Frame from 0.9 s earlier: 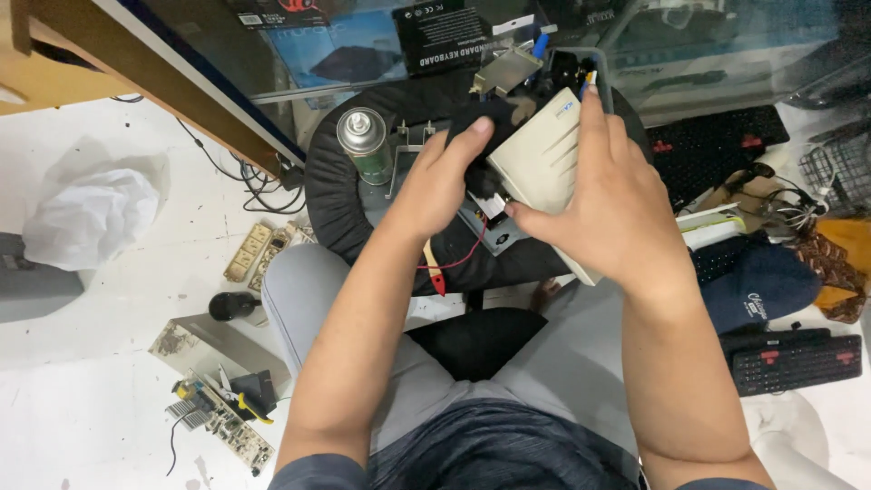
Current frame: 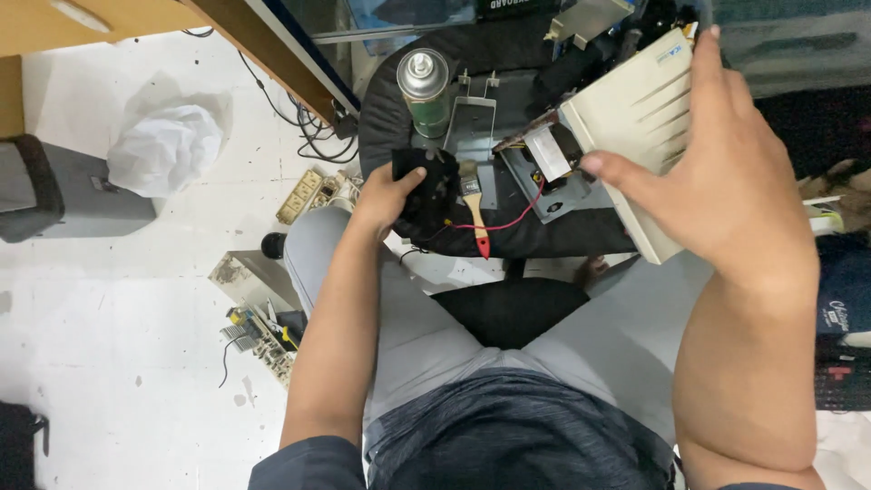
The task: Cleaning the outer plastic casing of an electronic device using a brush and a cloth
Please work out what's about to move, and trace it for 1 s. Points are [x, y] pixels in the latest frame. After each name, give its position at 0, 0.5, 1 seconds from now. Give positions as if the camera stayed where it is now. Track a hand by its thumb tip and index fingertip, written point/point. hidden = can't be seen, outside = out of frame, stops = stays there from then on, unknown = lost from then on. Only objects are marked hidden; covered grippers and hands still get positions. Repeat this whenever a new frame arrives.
electronic device with beige plastic casing: [633, 143] [638, 149] [602, 160]
left hand: [421, 167]/[421, 173] [525, 169]/[513, 90] [529, 134]/[554, 123]
right hand: [591, 161]/[711, 30] [692, 210]/[674, 231] [554, 220]/[546, 218]

